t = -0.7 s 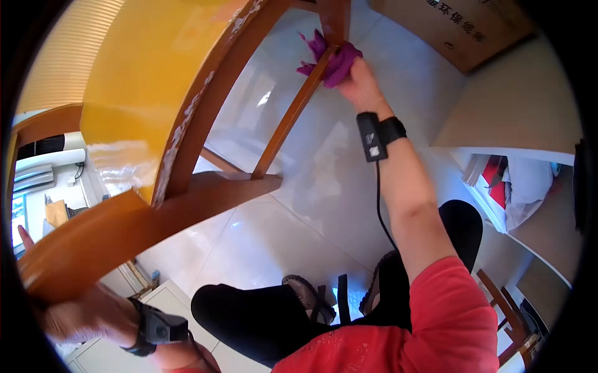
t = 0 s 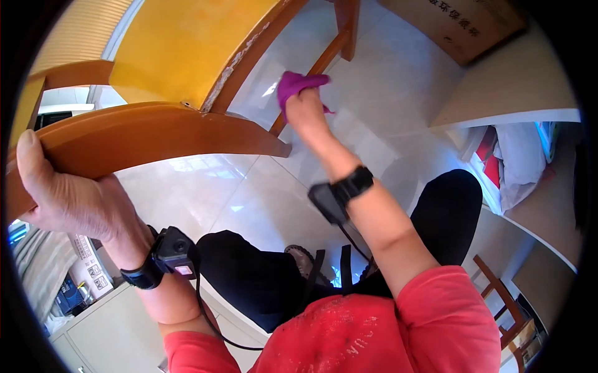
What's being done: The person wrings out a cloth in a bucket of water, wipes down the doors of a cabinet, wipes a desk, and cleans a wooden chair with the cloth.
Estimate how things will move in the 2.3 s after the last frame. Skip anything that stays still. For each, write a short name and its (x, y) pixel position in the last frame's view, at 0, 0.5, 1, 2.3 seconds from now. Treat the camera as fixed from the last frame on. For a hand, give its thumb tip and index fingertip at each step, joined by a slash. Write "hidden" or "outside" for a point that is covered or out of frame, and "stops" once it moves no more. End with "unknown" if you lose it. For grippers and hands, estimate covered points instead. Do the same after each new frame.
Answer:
purple cloth: (297, 88) (270, 136) (288, 138) (238, 163)
left hand: (30, 143)/(32, 140) (25, 146)/(36, 122) unknown
right hand: (285, 90)/(285, 94) (255, 148)/(256, 126) (282, 147)/(287, 128) (272, 182)/(242, 151)

